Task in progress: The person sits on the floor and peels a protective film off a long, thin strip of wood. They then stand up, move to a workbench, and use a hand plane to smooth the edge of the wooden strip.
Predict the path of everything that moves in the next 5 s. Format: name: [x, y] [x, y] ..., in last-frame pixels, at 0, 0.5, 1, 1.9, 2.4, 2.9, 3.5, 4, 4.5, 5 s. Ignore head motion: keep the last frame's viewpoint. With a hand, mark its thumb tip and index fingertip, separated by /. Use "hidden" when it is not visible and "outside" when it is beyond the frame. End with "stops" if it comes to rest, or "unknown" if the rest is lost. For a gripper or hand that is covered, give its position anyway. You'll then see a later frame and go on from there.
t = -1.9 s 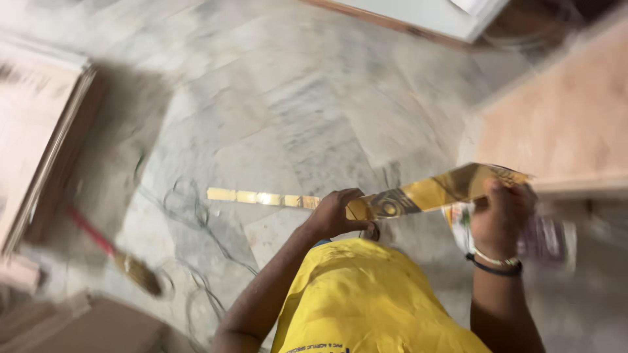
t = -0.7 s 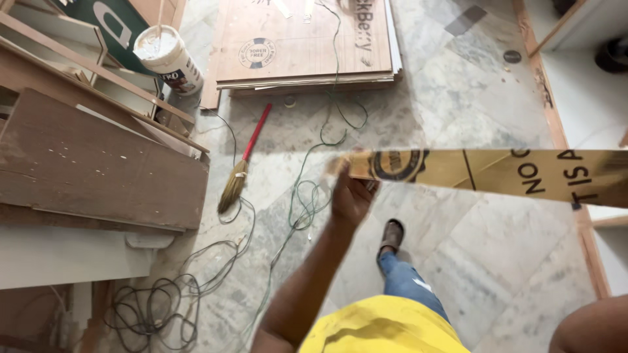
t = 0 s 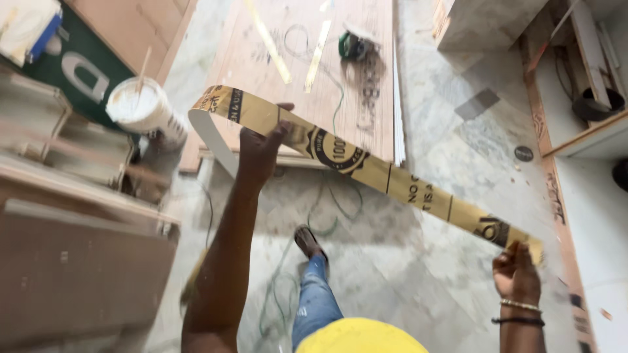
long gold laminate strip with printed film: [257, 115] outside outside outside outside outside outside outside outside outside
left hand: [284, 122]/[287, 109] outside outside outside outside outside outside outside outside outside
right hand: [528, 240]/[525, 240] [372, 100]/[376, 102] outside outside outside outside outside outside outside outside

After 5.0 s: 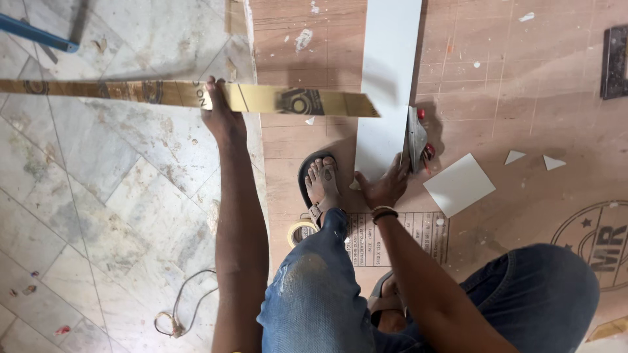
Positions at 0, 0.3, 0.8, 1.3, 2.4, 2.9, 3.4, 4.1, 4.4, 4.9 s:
long gold laminate strip with printed film: [182, 94] [185, 94] [198, 98] [202, 112] [283, 113] [305, 125] [376, 133] [380, 136] stops
long white laminated board: [390, 69] [389, 52] [361, 87] [342, 112] [393, 176] stops
metal hand plane with red knobs: [418, 139] [418, 139] [418, 139] [418, 139] [418, 139] [418, 139] [418, 139] [407, 144] [405, 146] [387, 123]
left hand: [211, 87]/[216, 78] [220, 88]/[225, 80] [231, 92]/[236, 84] [240, 108]/[246, 100] [259, 98]/[265, 102] [383, 143]/[334, 116] [389, 142]/[340, 125] [394, 142]/[353, 135] [397, 149]/[352, 132] [398, 147]/[350, 128]
right hand: [356, 173]/[400, 153] [347, 172]/[389, 145] [383, 204]/[402, 164] [392, 217]/[402, 176] [390, 152]/[394, 145] [395, 152]/[398, 146] [406, 162]/[411, 146] [411, 152]/[413, 144] [413, 140]/[413, 147] [394, 110]/[397, 116]

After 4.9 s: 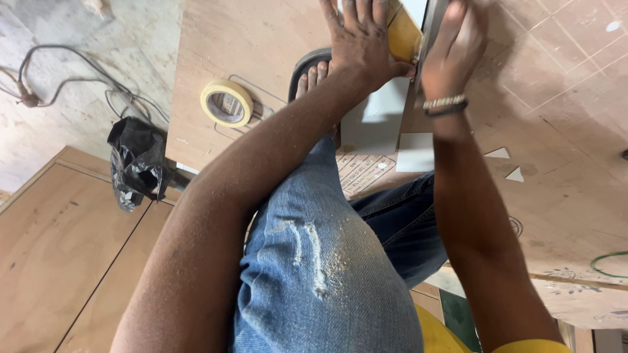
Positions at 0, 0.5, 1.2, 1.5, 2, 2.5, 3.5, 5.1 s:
long gold laminate strip with printed film: [403, 35] [406, 31] [405, 33] [406, 26] [406, 32] [408, 21] [411, 39] [413, 29]
metal hand plane with red knobs: [430, 24] [420, 81] [426, 51] [421, 72] [417, 92] [435, 36] [425, 78] [421, 83]
left hand: [412, 69]/outside [412, 63]/outside [413, 71]/outside [414, 61]/outside [414, 64]/outside [420, 61]/outside [415, 63]/[380, 14] [419, 59]/outside
right hand: [456, 13]/[449, 19] [436, 80]/[427, 83] [446, 43]/[439, 45] [438, 71]/[437, 47] [436, 80]/[430, 59] [448, 50]/[445, 36] [442, 76]/[429, 72] [440, 74]/[426, 68]

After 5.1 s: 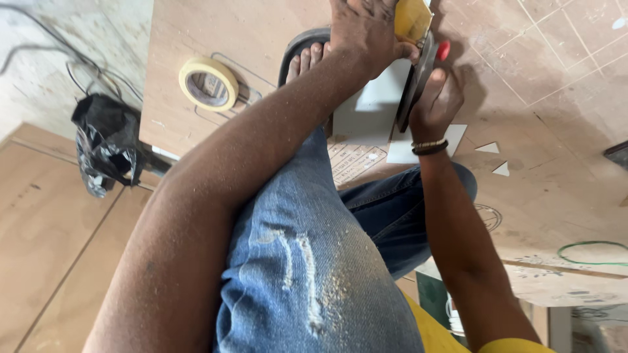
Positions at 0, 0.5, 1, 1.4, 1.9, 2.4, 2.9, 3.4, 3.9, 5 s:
metal hand plane with red knobs: [419, 78] [420, 79] [418, 75] [427, 58] [420, 73] [424, 70] [426, 50] [435, 33] [425, 66] [423, 67]
right hand: [440, 71]/[425, 63] [440, 62]/[427, 59] [439, 68]/[424, 62] [444, 58]/[427, 56] [440, 66]/[426, 62] [444, 53]/[430, 56] [449, 40]/[432, 40] [456, 29]/[447, 24] [445, 57]/[433, 52] [447, 50]/[435, 42]

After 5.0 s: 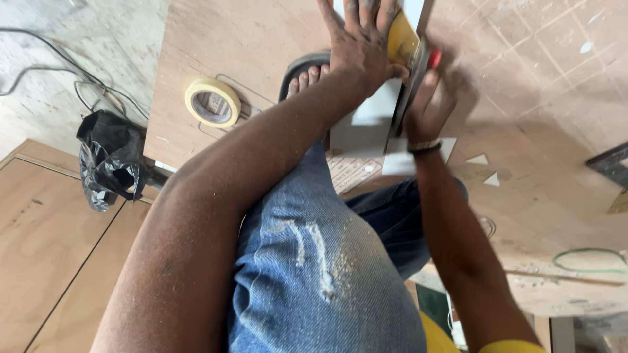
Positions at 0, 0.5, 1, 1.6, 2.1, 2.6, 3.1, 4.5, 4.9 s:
metal hand plane with red knobs: [413, 84] [413, 84] [415, 77] [429, 36] [425, 51] [428, 41] [430, 40] [423, 68] [428, 53]
left hand: [406, 72]/outside [406, 75]/outside [406, 71]/outside [408, 73]/outside [409, 71]/outside [408, 74]/[393, 0] [409, 72]/outside [410, 74]/[392, 9] [410, 69]/[393, 1]
right hand: [434, 69]/[423, 62] [434, 68]/[421, 63] [435, 64]/[422, 60] [450, 29]/[445, 22] [440, 44]/[440, 31] [451, 34]/[437, 36] [445, 46]/[438, 38] [438, 68]/[436, 62] [443, 49]/[431, 47]

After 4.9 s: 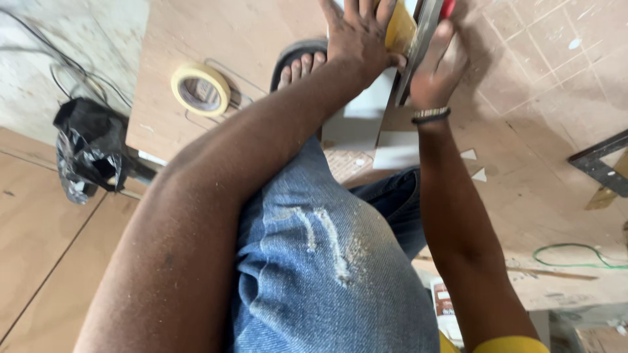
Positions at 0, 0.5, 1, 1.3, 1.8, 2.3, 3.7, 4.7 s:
metal hand plane with red knobs: [423, 43] [410, 73] [404, 91] [420, 47] [428, 30] [421, 46] [417, 44] [423, 41]
left hand: [405, 60]/outside [404, 59]/outside [405, 61]/outside [404, 61]/outside [405, 64]/outside [404, 62]/outside [399, 51]/[375, 1] [404, 56]/outside
right hand: [438, 39]/[426, 37] [428, 67]/[416, 61] [428, 71]/[422, 56] [443, 34]/[427, 35] [446, 26]/[442, 24] [435, 38]/[434, 25] [441, 36]/[422, 40] [448, 25]/[429, 28]

